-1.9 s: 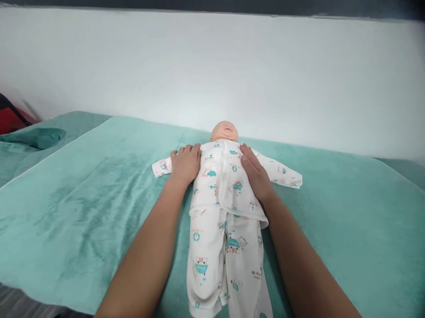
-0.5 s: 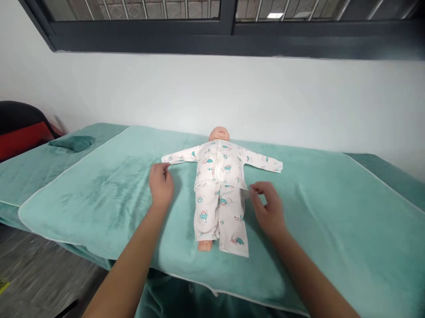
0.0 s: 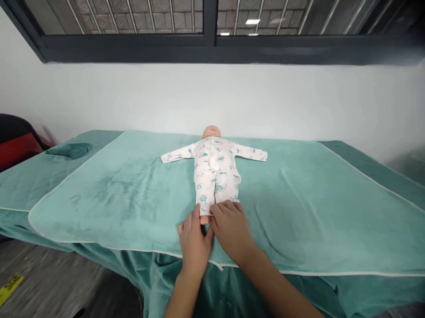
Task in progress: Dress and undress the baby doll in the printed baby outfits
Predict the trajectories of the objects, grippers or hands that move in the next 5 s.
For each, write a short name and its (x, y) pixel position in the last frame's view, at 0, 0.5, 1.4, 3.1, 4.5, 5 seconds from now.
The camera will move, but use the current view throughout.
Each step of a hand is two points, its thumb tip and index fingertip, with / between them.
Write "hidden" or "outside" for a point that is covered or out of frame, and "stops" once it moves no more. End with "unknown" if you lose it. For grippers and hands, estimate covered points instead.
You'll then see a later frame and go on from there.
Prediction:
left hand: (210, 225)/(202, 207) (202, 221)/(200, 206) (188, 230)/(190, 230) (204, 164)/(201, 162) unknown
right hand: (216, 216)/(212, 219) (210, 218)/(212, 223) (234, 226)/(228, 217) (233, 160)/(234, 160) (242, 179)/(242, 179) (242, 177)/(241, 177)

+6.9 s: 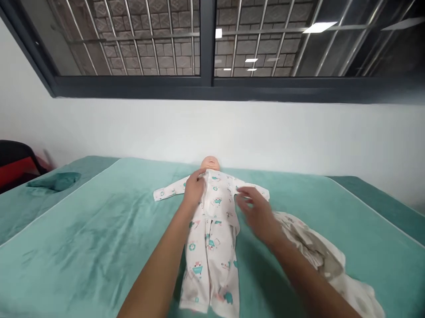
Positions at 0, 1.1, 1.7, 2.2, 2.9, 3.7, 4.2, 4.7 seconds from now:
printed baby top: (214, 196) (211, 196) (209, 196) (210, 197) (210, 197) (210, 197) (218, 199) (223, 202)
right hand: (239, 194)/(239, 189) (215, 184)/(218, 181) (210, 186)/(211, 188) (214, 183)/(214, 185) (218, 181)/(218, 182) (209, 185)/(208, 188) (224, 173)/(223, 180) (215, 182)/(218, 177)

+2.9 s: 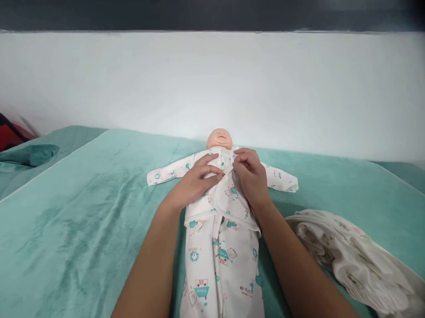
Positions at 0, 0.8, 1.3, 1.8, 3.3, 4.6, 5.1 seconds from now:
printed baby top: (222, 186) (222, 187) (235, 191) (238, 193) (246, 169) (189, 193) (263, 193)
left hand: (221, 177)/(226, 179) (224, 181)/(219, 183) (196, 153)/(199, 159) (192, 162)/(191, 161) (184, 165)/(187, 158) (185, 161)/(187, 152) (184, 164)/(183, 155)
right hand: (236, 165)/(236, 167) (222, 171)/(221, 176) (248, 155)/(245, 165) (230, 166)/(233, 159) (192, 169)/(194, 167) (228, 156)/(221, 150) (264, 167)/(259, 161)

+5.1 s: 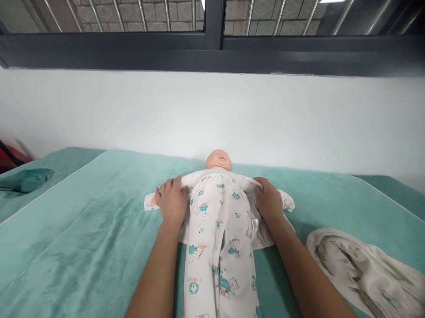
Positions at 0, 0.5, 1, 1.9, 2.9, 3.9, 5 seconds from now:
baby doll: (220, 205) (223, 210) (214, 205) (214, 211) (214, 197) stops
printed baby pants: (220, 250) (220, 250) (220, 250) (220, 250) (217, 282) (218, 303) outside
left hand: (183, 189)/(182, 179) (250, 195)/(245, 188) (235, 179)/(236, 172) (229, 182)/(229, 178) (198, 193)/(189, 211) (197, 297)/(191, 259) outside
right hand: (259, 189)/(254, 182) (254, 183)/(250, 183) (265, 180)/(263, 177) (274, 174)/(272, 170) (219, 204)/(232, 209) (231, 281)/(241, 267) outside

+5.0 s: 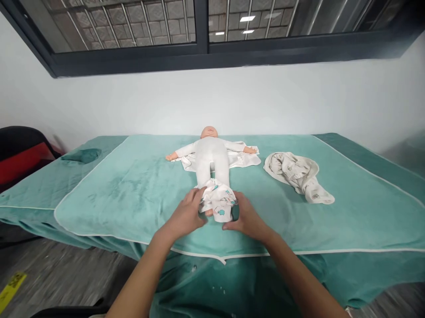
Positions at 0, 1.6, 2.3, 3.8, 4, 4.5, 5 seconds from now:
baby doll: (211, 154) (211, 154) (211, 154) (211, 154) (212, 157) (207, 152) (160, 157)
printed baby pants: (218, 200) (240, 245) (226, 215) (183, 181) stops
left hand: (208, 213)/(209, 189) (237, 252)/(216, 240) (215, 162)/(212, 153) (206, 165)/(204, 165) (206, 158)/(201, 162) (200, 140)/(201, 144) (151, 150)/(152, 153)
right hand: (224, 222)/(228, 194) (261, 208)/(269, 207) (232, 179)/(234, 167) (230, 143)/(234, 137) (224, 137)/(230, 135) (203, 128)/(207, 136) (164, 137)/(163, 136)

